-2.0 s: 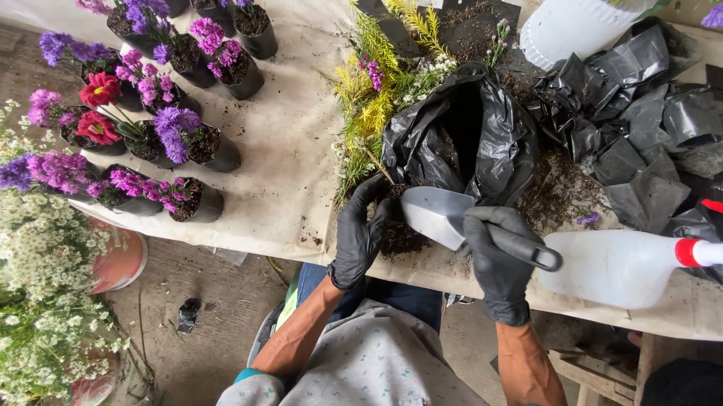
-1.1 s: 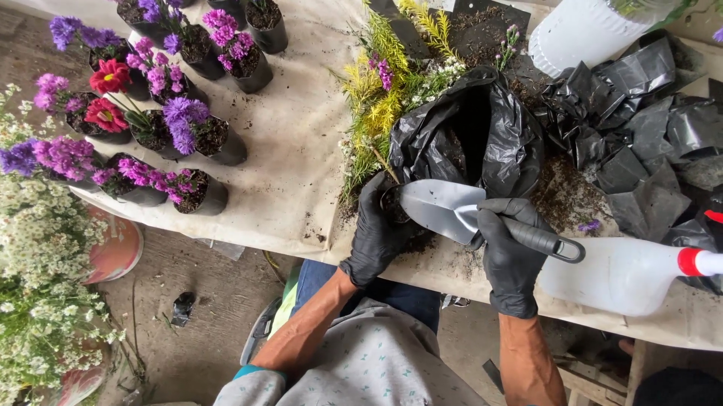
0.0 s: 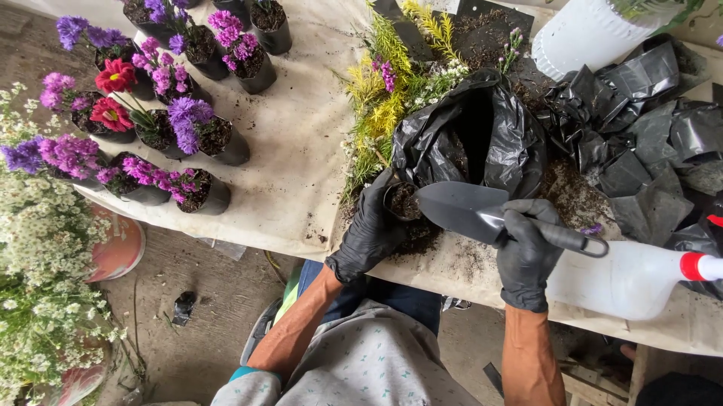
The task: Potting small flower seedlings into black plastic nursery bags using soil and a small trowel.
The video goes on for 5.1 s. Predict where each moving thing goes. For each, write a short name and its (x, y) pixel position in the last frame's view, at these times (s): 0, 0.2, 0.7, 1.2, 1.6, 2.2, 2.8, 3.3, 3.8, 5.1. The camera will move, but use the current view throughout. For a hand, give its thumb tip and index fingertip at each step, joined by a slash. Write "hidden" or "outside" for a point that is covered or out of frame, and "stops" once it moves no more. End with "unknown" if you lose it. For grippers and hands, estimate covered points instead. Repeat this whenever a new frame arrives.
small garden trowel with grey handle: (497, 220) (499, 224) (478, 228) (490, 215) (505, 197) (528, 167) (488, 206) (501, 221) (499, 224) (464, 235)
left hand: (423, 218)/(393, 162) (421, 221)/(390, 169) (405, 228)/(404, 162) (423, 233)/(408, 186) (421, 230)/(418, 195) (416, 228)/(394, 177) (413, 222)/(398, 174) (417, 229)/(403, 183) (408, 217)/(402, 207) (390, 239)/(368, 191)
right hand: (510, 213)/(507, 204) (512, 218)/(510, 208) (482, 223)/(486, 219) (509, 198)/(509, 194) (493, 159)/(493, 163) (543, 165)/(544, 166) (496, 192)/(498, 192) (500, 212)/(504, 205) (510, 217)/(510, 213) (480, 236)/(479, 231)

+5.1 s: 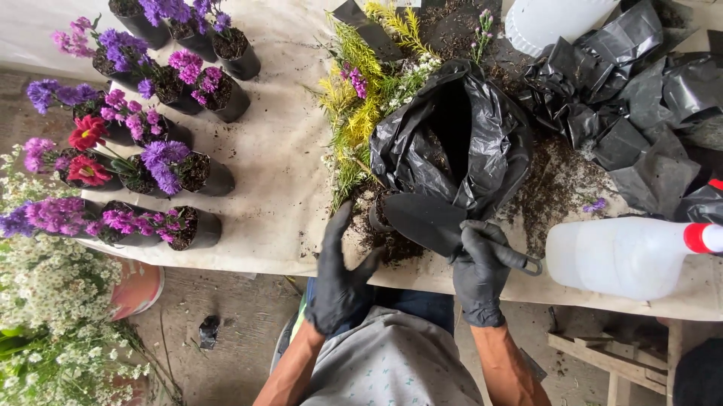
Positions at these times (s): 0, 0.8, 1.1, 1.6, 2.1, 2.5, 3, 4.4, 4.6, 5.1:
small garden trowel with grey handle: (458, 232) (510, 202) (522, 203) (507, 204) (500, 215) stops
thin wooden stick: (369, 174) (369, 174) (369, 174) (369, 174) (369, 174) (383, 183) (454, 258) (421, 197) (414, 202) (409, 204)
left hand: (378, 249)/(347, 205) (408, 221)/(364, 184) (409, 220)/(374, 182) (403, 223)/(394, 190) (404, 229)/(397, 193) (404, 227)/(399, 191) (394, 232)/(374, 191) (401, 229)/(368, 178) (402, 231)/(369, 178) (406, 229)/(376, 171)
right hand: (472, 233)/(471, 227) (492, 174)/(514, 201) (516, 171)/(529, 202) (516, 177)/(527, 206) (416, 242)/(417, 235) (414, 228)/(419, 224) (488, 303)/(488, 301) (388, 211)/(389, 205) (384, 214)/(386, 210) (387, 204)/(390, 206)

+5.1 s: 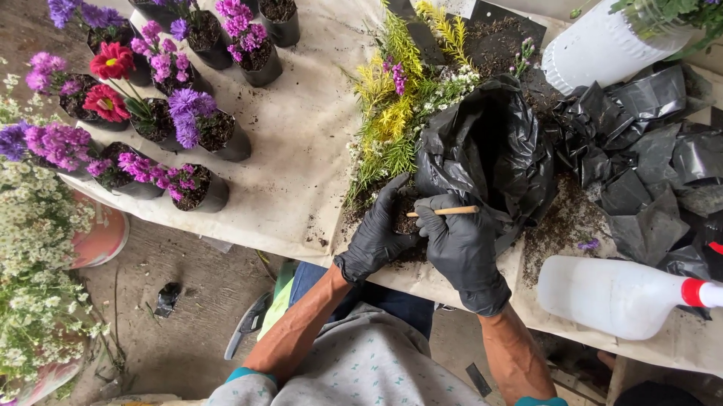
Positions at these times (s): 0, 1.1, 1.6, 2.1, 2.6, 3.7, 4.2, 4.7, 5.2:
large black plastic soil bag: (486, 156) (486, 156) (486, 156) (486, 156) (486, 156) (486, 156) (491, 169) (486, 171) (482, 171)
left hand: (421, 234)/(404, 171) (418, 234)/(406, 169) (420, 232)/(404, 170) (420, 233)/(405, 172) (424, 238)/(410, 174) (424, 237)/(405, 178) (426, 229)/(420, 177) stops
right hand: (417, 206)/(419, 209) (407, 207)/(409, 205) (403, 203)/(413, 199) (401, 209)/(413, 204) (407, 206)/(424, 208) (435, 191)/(448, 165) (455, 163)/(465, 173) (462, 174)/(473, 191) (449, 107)/(450, 111)

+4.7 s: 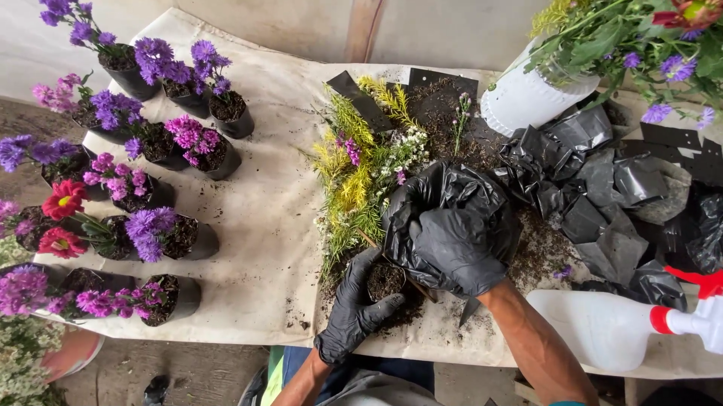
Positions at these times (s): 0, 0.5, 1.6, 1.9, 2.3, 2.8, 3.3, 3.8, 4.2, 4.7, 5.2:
pink flower sprigs: (401, 178) (402, 176) (404, 136) (400, 125) (398, 134) (392, 131) (472, 106) (460, 107) (466, 102) (485, 106) (472, 118)
left hand: (401, 295)/(386, 246) (400, 295)/(386, 248) (400, 294)/(385, 248) (401, 292)/(387, 245) (402, 292)/(387, 248) (402, 292)/(389, 247) (400, 292)/(388, 250) (399, 293)/(387, 252) (395, 293)/(381, 249) (393, 297)/(388, 261) (389, 295)/(388, 264)
right hand: (432, 225)/(445, 241) (406, 167)/(408, 171) (413, 134)/(414, 139) (439, 117)/(432, 127) (409, 147)/(417, 163) (395, 163)/(412, 172) (454, 130)/(465, 146) (451, 138)/(461, 148) (465, 142)/(459, 143) (469, 142)/(467, 149) (461, 150)/(459, 154)

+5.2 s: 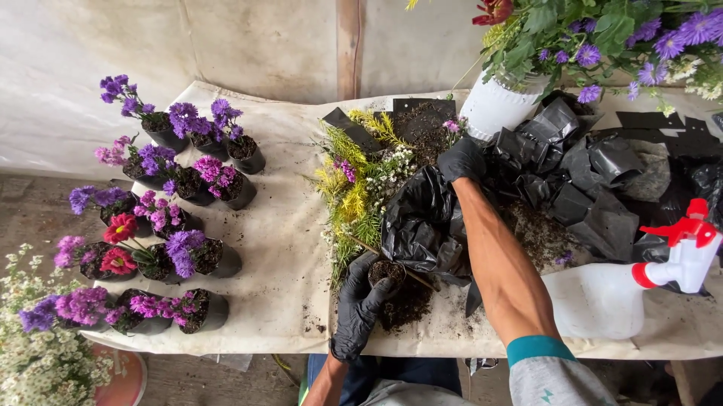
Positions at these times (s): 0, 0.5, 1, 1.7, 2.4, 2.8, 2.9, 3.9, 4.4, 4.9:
small black nursery bag of soil: (386, 276) (386, 284) (386, 284) (386, 284) (386, 284) (386, 284) (386, 284) (394, 290) stops
thin wooden stick: (402, 267) (402, 267) (402, 267) (402, 267) (402, 267) (402, 267) (402, 267) (402, 267) (406, 270) (481, 299)
pink flower sprigs: (453, 130) (414, 105) (337, 234) (370, 243) (380, 252) (389, 265) (390, 268) stops
left hand: (387, 280)/(385, 255) (373, 277)/(354, 249) (380, 242)/(373, 236) (397, 265)/(392, 252) (402, 261)/(398, 242) (405, 270)/(403, 256) (404, 271)/(402, 257) (399, 280)/(391, 256) (401, 285)/(387, 260) (389, 284)/(380, 263)
right hand: (448, 159)/(447, 162) (424, 143)/(424, 152) (372, 252)/(375, 246) (381, 275)/(379, 267) (377, 272)/(374, 267) (392, 272)/(390, 263) (396, 271)/(393, 261) (427, 286)/(423, 274) (430, 293)/(426, 280) (468, 301)/(468, 296)

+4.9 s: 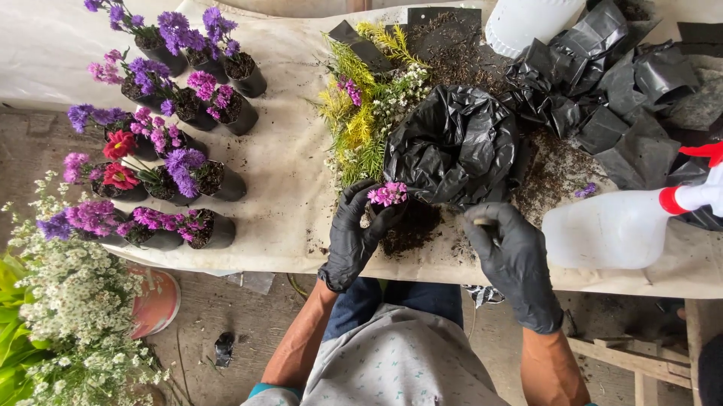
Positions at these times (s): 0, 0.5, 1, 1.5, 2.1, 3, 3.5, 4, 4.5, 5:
small black nursery bag of soil: (390, 213) (390, 210) (385, 213) (361, 207) (263, 160) (262, 159) (258, 158) (252, 156) (245, 143) (226, 138)
thin wooden stick: (480, 221) (470, 217) (469, 217) (414, 175) (389, 226) stops
pink flower sprigs: (387, 195) (389, 193) (391, 196) (361, 193) (250, 144) (253, 148) (250, 148) (244, 143) (235, 126) (207, 116)
black nursery bag with magenta flowers: (232, 108) (232, 108) (232, 108) (232, 108) (232, 108) (231, 102) (230, 102) (227, 96) (220, 92) (220, 92)
left hand: (387, 207)/(379, 186) (378, 205)/(376, 194) (403, 226)/(372, 186) (369, 207)/(337, 177) (291, 154)/(239, 139) (284, 149)/(245, 145) (283, 152)/(242, 147) (275, 149)/(235, 144) (264, 147)/(219, 146) (272, 161)/(226, 159)
right hand: (469, 225)/(469, 221) (418, 207)/(418, 200) (413, 199)/(411, 191) (409, 221)/(414, 185) (311, 186)/(306, 150) (228, 132)/(232, 93) (237, 128)/(235, 91) (231, 121)/(245, 96) (269, 160)/(253, 133) (233, 154)/(233, 136)

